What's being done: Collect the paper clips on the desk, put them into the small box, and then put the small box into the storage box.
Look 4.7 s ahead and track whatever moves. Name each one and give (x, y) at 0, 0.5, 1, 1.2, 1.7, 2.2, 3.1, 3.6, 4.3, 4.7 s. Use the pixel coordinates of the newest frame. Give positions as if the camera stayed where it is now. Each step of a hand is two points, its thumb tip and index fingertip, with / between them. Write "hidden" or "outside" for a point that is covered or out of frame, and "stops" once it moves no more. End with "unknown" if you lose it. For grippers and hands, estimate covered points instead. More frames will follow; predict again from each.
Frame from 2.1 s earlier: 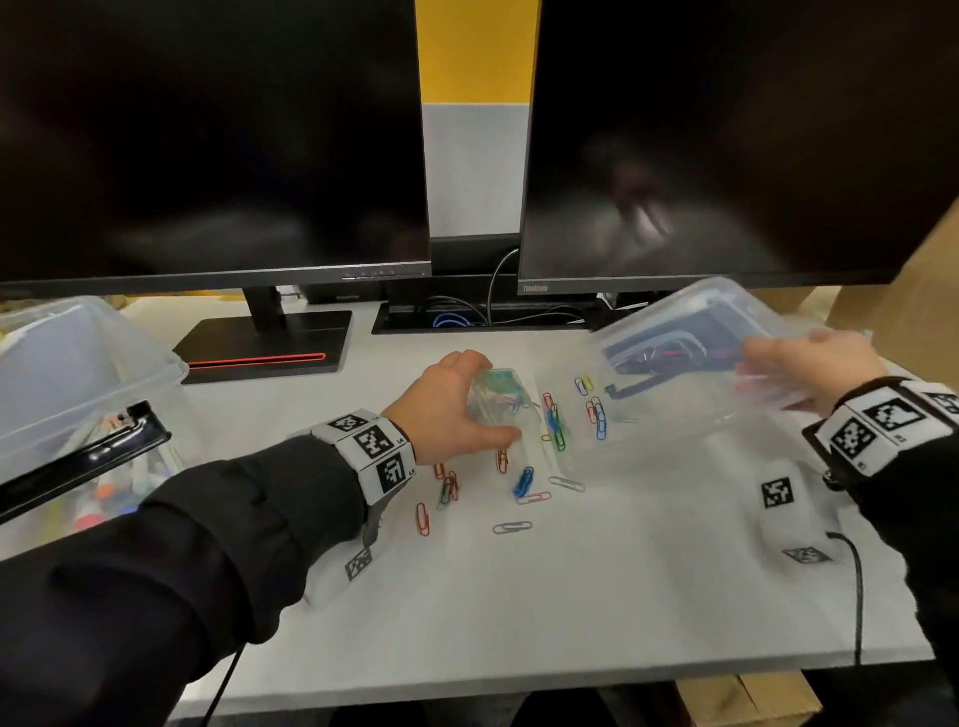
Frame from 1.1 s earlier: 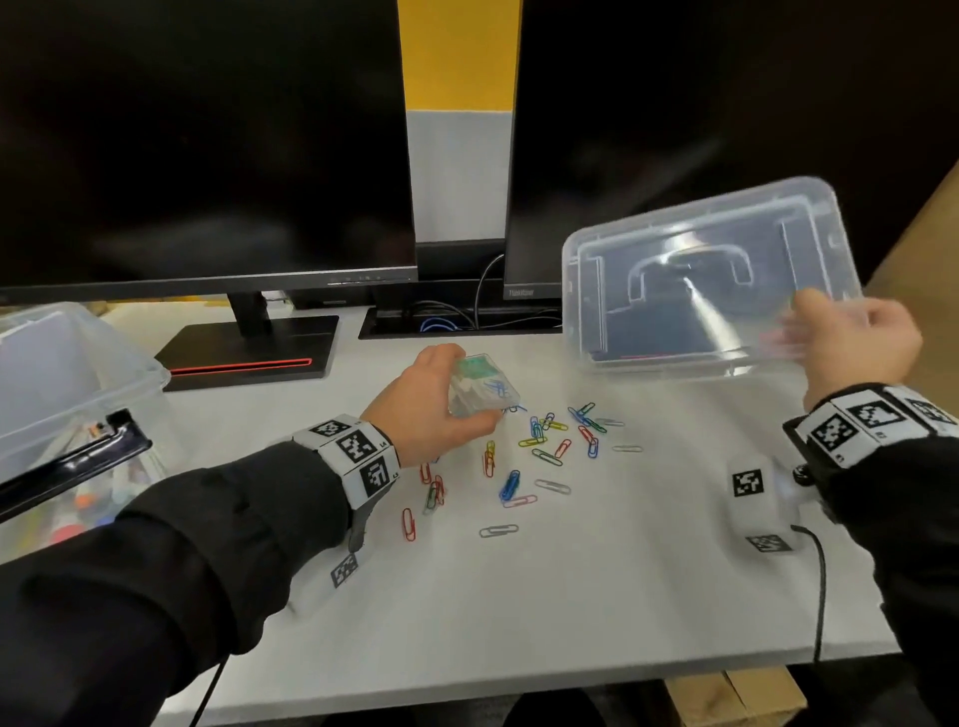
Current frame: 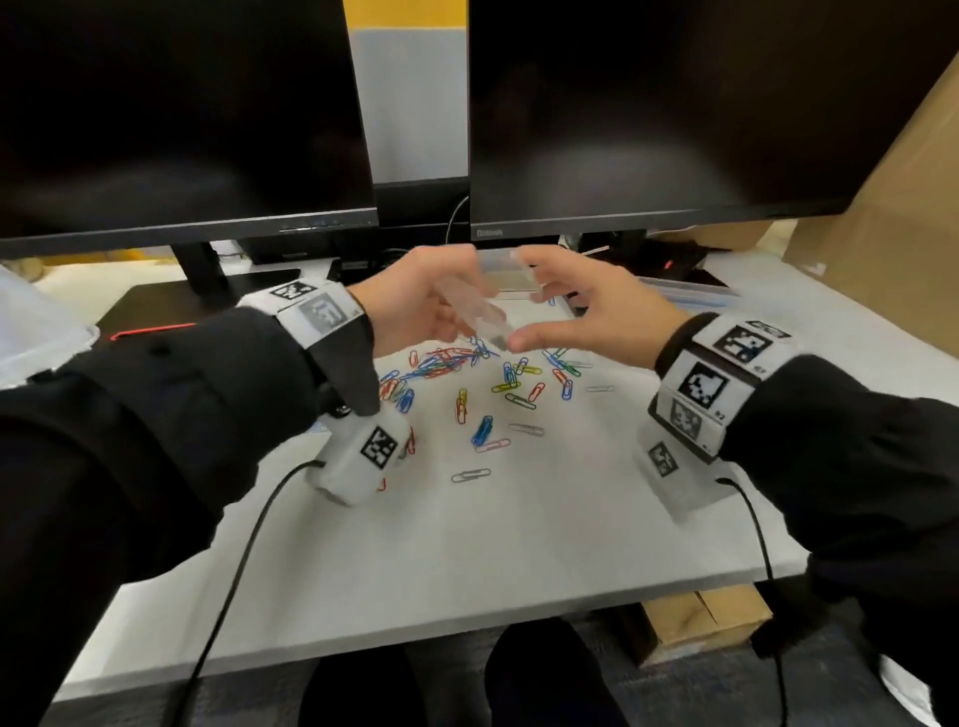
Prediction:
small clear hinged box: (489, 300) (583, 328) (588, 354) (587, 318) (593, 311) (607, 285) (601, 293) (594, 303) (562, 331) (556, 336)
bunch of colored paper clips: (477, 390) (477, 390) (451, 387) (456, 380) (462, 382) (497, 402) (498, 442) (478, 403) (499, 400) (487, 391)
red paper clip: (381, 483) (381, 483) (381, 483) (381, 483) (381, 483) (381, 483) (381, 483) (324, 507) hidden hidden
left hand: (491, 280)/(511, 295) (361, 371)/(326, 372) (440, 342)/(412, 310) (449, 351)/(435, 341) (494, 338)/(493, 331) (594, 374)/(588, 337) (560, 414)/(579, 414) (307, 510)/(333, 490) (501, 459)/(519, 368) (484, 409)/(503, 395)
right hand: (501, 340)/(499, 263) (618, 304)/(601, 271) (617, 319)/(617, 334) (632, 291)/(634, 295) (634, 289)/(610, 298) (641, 284)/(643, 264) (634, 295)/(636, 273) (603, 313)/(624, 279) (592, 326)/(573, 289) (587, 327)/(559, 290)

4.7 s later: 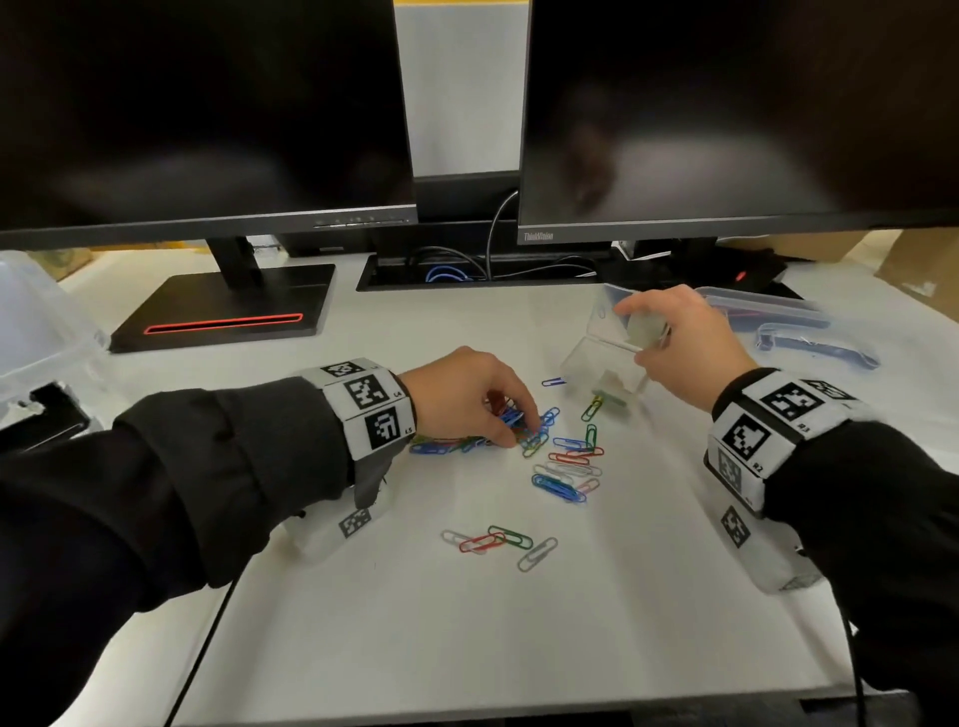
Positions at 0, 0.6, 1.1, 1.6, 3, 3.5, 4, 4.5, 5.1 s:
small clear hinged box: (608, 360) (588, 384) (573, 390) (588, 353) (475, 339) (479, 331) (472, 341) (540, 349) (587, 333)
bunch of colored paper clips: (527, 430) (574, 398) (535, 439) (535, 439) (535, 439) (535, 439) (535, 439) (535, 439) (547, 470)
left hand: (522, 442)/(544, 426) (592, 350)/(606, 347) (561, 352)/(573, 345) (457, 341)/(470, 330) (445, 298)/(452, 301) (459, 273)/(460, 291) (449, 280)/(454, 301) (513, 286)/(513, 313) (565, 524)/(594, 413)
right hand: (646, 353)/(615, 307) (599, 375)/(571, 337) (584, 380)/(557, 328) (616, 356)/(597, 300) (600, 320)/(592, 308) (573, 337)/(583, 325) (560, 375)/(574, 368) (549, 324)/(533, 319) (613, 327)/(600, 285)

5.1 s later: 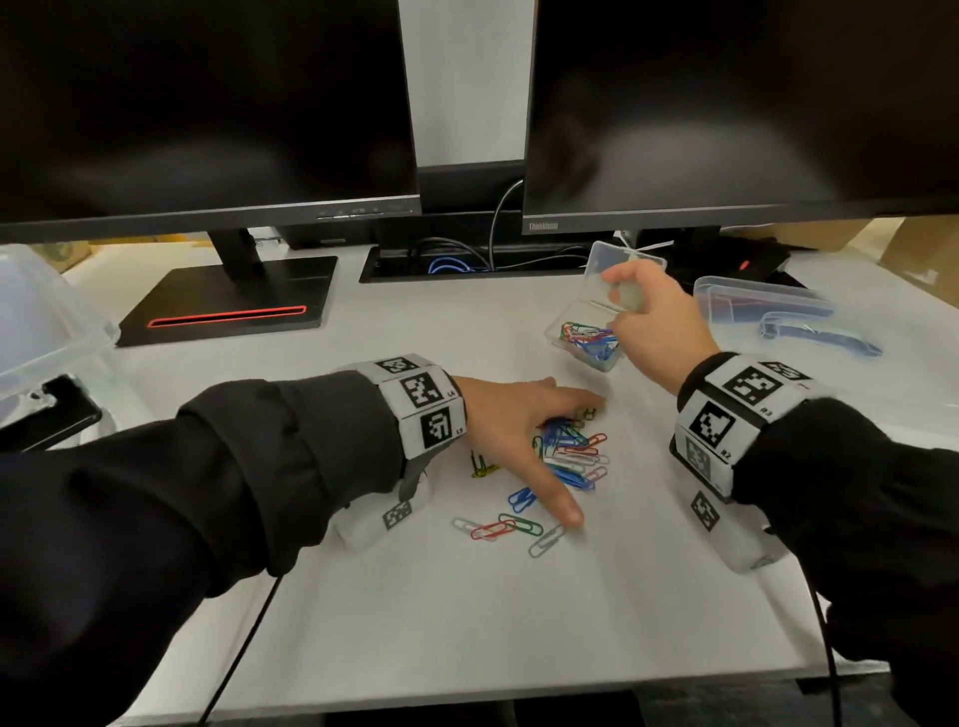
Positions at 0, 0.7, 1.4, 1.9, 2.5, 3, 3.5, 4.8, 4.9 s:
small clear hinged box: (593, 322) (578, 356) (563, 360) (562, 364) (578, 337) (577, 339) (573, 340) (540, 379) (536, 382)
bunch of colored paper clips: (557, 457) (494, 441) (497, 471) (497, 471) (492, 510) (489, 502) (464, 469) (444, 465) (444, 465)
left hand: (575, 510)/(601, 402) (523, 387)/(537, 385) (540, 344)/(557, 343) (540, 361)/(565, 359) (557, 501)/(575, 485) (530, 516)/(554, 511) (486, 503)/(495, 501) (465, 417)/(480, 410) (482, 380)/(496, 371)
right hand: (620, 315)/(606, 274) (597, 349)/(575, 306) (581, 349)/(550, 315) (581, 348)/(550, 313) (609, 334)/(583, 293) (605, 338)/(582, 297) (601, 337)/(577, 298) (564, 366)/(535, 340) (561, 367)/(531, 344)

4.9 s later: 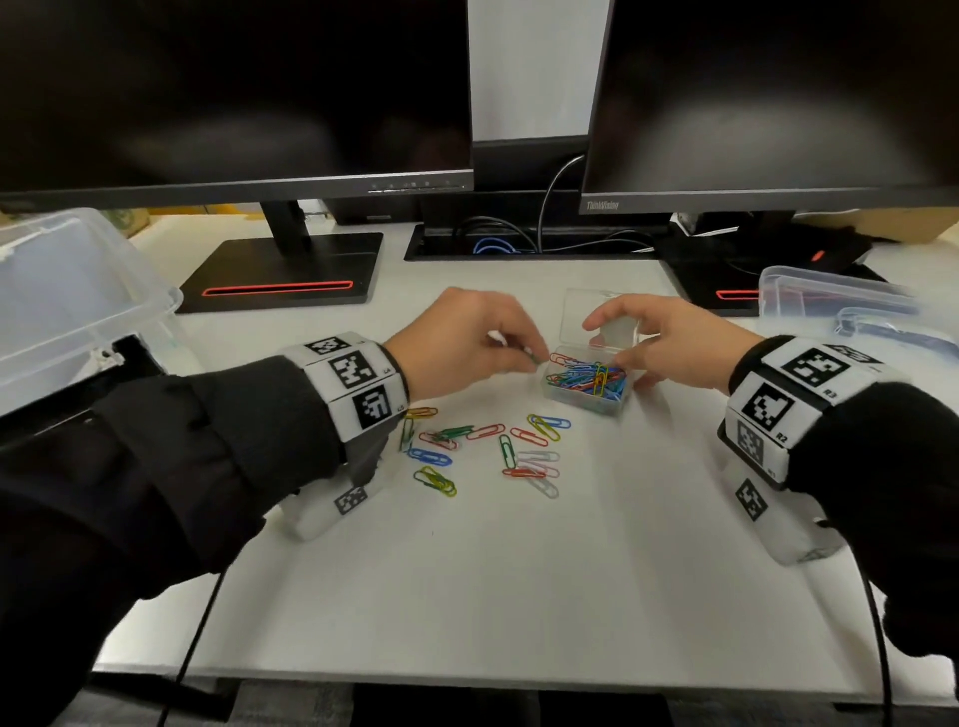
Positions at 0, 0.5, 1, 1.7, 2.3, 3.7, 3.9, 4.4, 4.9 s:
small clear hinged box: (587, 369) (585, 377) (578, 373) (583, 364) (584, 358) (565, 380) (567, 385) (566, 388) (572, 378)
bunch of colored paper clips: (491, 447) (491, 447) (491, 447) (494, 444) (521, 448) (566, 386) (567, 389) (571, 392) (578, 389)
left hand: (533, 363)/(549, 355) (566, 342)/(578, 334) (542, 355)/(584, 351) (459, 456)/(452, 400) (543, 491)/(570, 458) (539, 354)/(543, 342) (540, 365)/(552, 356) (568, 380)/(569, 364) (590, 470)/(593, 446)
right hand: (615, 355)/(584, 329) (610, 359)/(576, 334) (609, 380)/(572, 341) (612, 347)/(575, 331) (615, 342)/(583, 322) (592, 367)/(559, 347) (592, 370)/(559, 351) (587, 370)/(555, 351) (592, 363)/(560, 345)

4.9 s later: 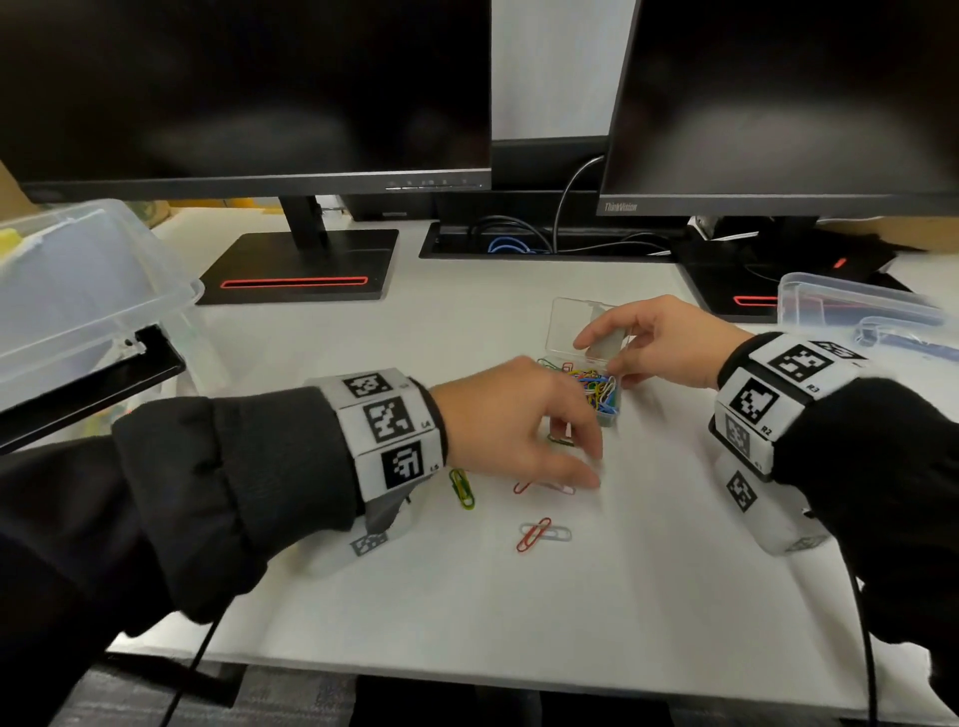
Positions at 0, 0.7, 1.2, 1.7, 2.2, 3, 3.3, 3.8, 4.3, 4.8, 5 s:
small clear hinged box: (584, 381) (578, 389) (574, 390) (569, 402) (561, 404) stops
bunch of colored paper clips: (592, 391) (577, 398) (573, 398) (569, 409) (560, 413) (560, 403) stops
left hand: (601, 474)/(604, 450) (526, 503)/(533, 503) (475, 486)/(503, 467) (525, 392)/(546, 389) (548, 380)/(577, 384) (493, 443)/(489, 441) (501, 440)/(493, 437) (559, 380)/(548, 357) (457, 459)/(450, 459) (560, 349)/(566, 346) (525, 356)/(505, 370)
right hand: (606, 366)/(574, 347) (607, 373)/(575, 355) (603, 376)/(570, 357) (594, 384)/(561, 365) (597, 386)/(554, 368) (585, 377)/(557, 363) (580, 373)/(556, 364) (584, 369)/(563, 376) (571, 388)/(567, 379) (576, 349)/(580, 319) (567, 331)/(577, 324)

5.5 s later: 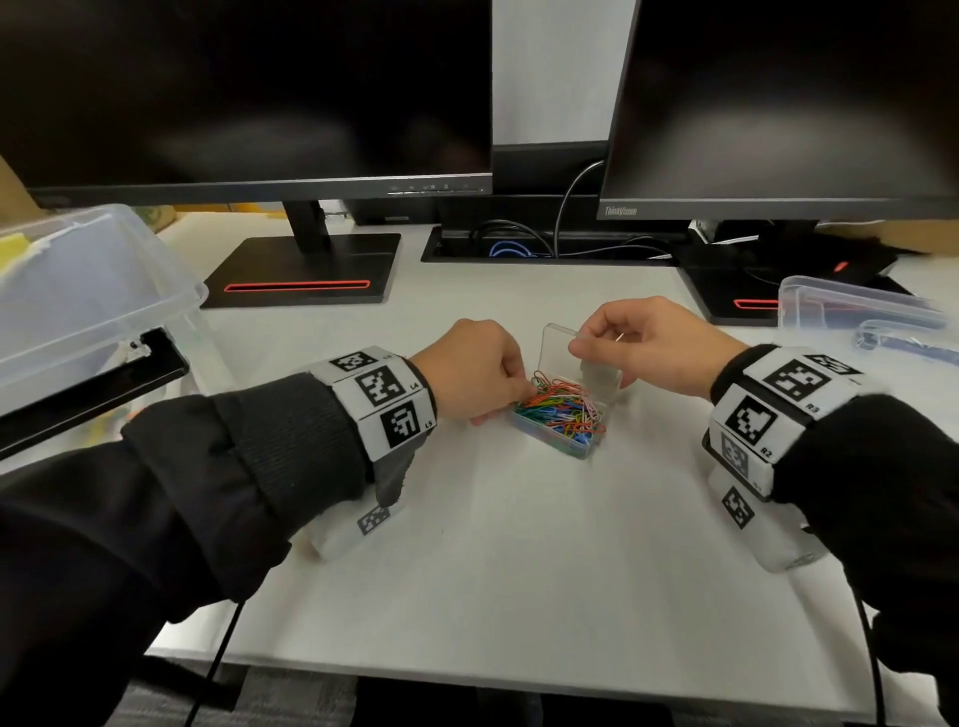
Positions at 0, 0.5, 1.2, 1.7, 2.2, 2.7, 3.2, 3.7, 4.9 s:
small clear hinged box: (562, 405) (570, 411) (569, 398) (564, 389) (568, 390) (574, 399) (578, 404) (564, 417) (568, 343)
bunch of colored paper clips: (559, 411) (568, 414) (566, 401) (564, 392) (566, 395) (574, 403) (576, 412) (564, 424) (569, 354)
left hand: (536, 381)/(519, 393) (552, 323)/(537, 349) (582, 405)/(559, 366) (563, 335)/(544, 364) (556, 322)/(538, 360) (577, 361)/(583, 356) (580, 408)/(585, 378) (571, 460)/(581, 383) (590, 390)/(600, 291)
right hand: (564, 341)/(573, 348) (549, 378)/(551, 376) (572, 428)/(575, 363) (632, 415)/(658, 407) (619, 381)/(623, 381) (617, 303)/(611, 309) (584, 397)/(596, 369) (576, 386)/(584, 393) (588, 296)/(576, 317)

